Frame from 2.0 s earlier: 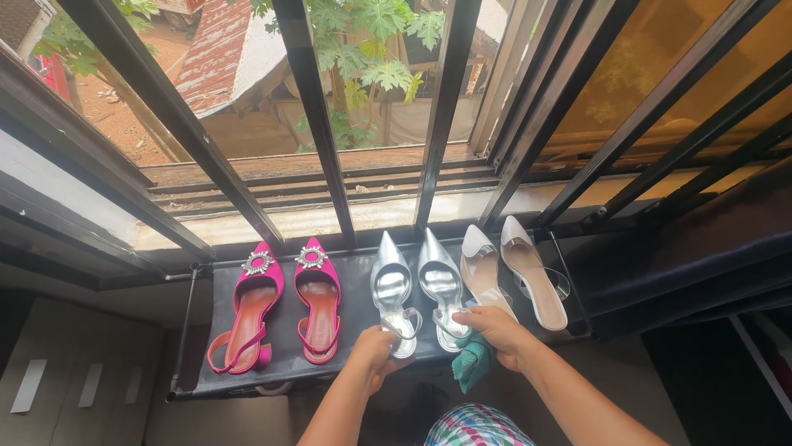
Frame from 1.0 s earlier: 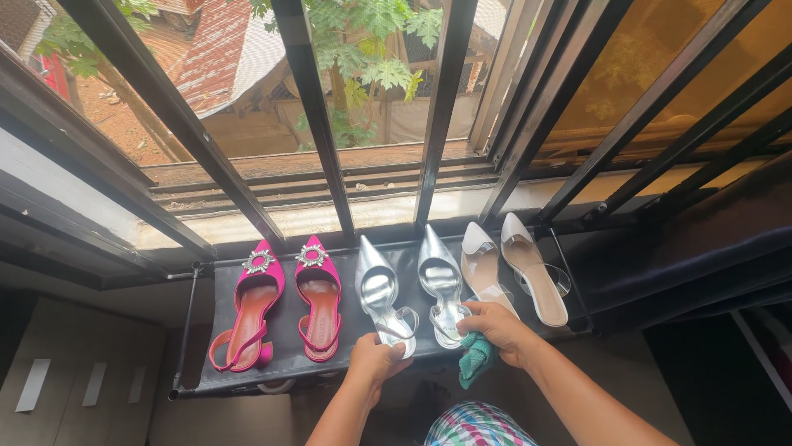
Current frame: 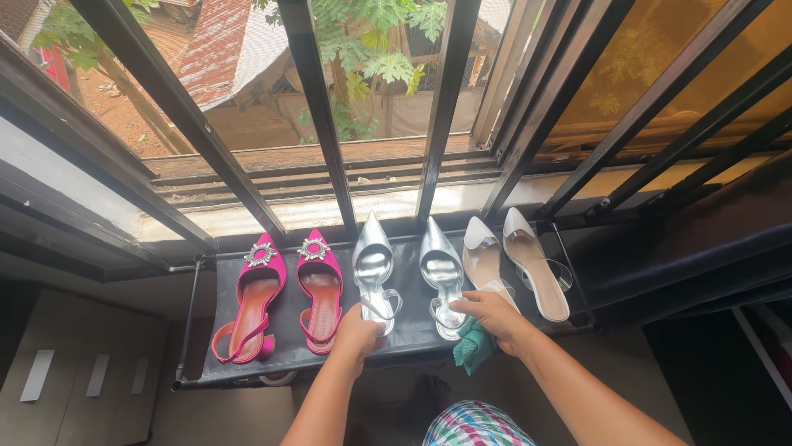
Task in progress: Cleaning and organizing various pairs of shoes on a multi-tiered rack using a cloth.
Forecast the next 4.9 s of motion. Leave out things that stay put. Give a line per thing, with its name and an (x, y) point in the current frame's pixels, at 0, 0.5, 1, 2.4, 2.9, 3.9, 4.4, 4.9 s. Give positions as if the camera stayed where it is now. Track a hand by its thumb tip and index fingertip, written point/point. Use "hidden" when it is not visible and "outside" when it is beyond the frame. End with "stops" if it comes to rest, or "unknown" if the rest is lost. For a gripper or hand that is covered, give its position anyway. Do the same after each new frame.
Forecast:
silver slingback shoe: (374, 270) (382, 280) (390, 275) (382, 272) (384, 273) (384, 271) (391, 267) (401, 258)
teal cloth: (473, 346) (480, 348) (492, 360) (480, 353) (485, 356) (483, 358) (479, 356) (485, 357)
left hand: (381, 327)/(383, 308) (401, 332)/(369, 312) (404, 341)/(377, 313) (402, 320)/(383, 300) (406, 302)/(389, 311) (385, 283)/(381, 311) (406, 299)/(393, 300) (398, 297)/(378, 312)
right hand: (453, 304)/(458, 298) (451, 303)/(463, 293) (463, 312)/(473, 305) (455, 309)/(461, 298) (462, 301)/(462, 304) (481, 304)/(465, 308) (465, 310)/(458, 309) (470, 314)/(468, 307)

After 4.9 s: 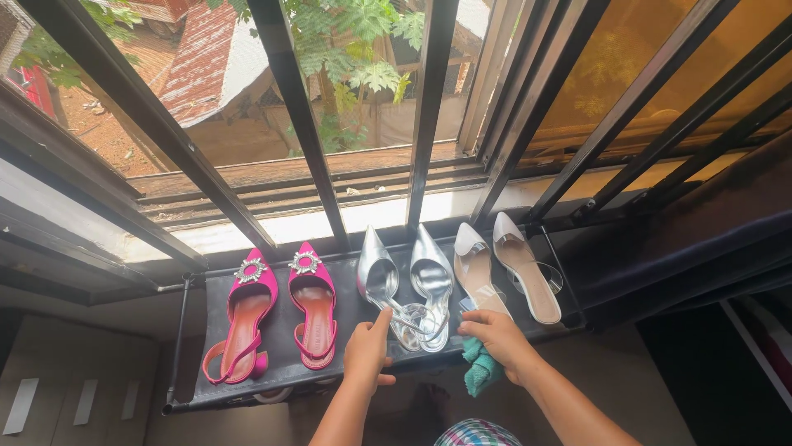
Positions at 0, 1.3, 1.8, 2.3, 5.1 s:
teal cloth: (480, 367) (359, 325) (376, 395) outside outside
left hand: (390, 311)/(372, 326) (322, 291)/(339, 294) (368, 340)/(370, 338) (357, 436)/(382, 440) unknown
right hand: (463, 325)/(461, 317) (420, 349)/(427, 303) (378, 411)/(372, 355) outside/(517, 425) outside

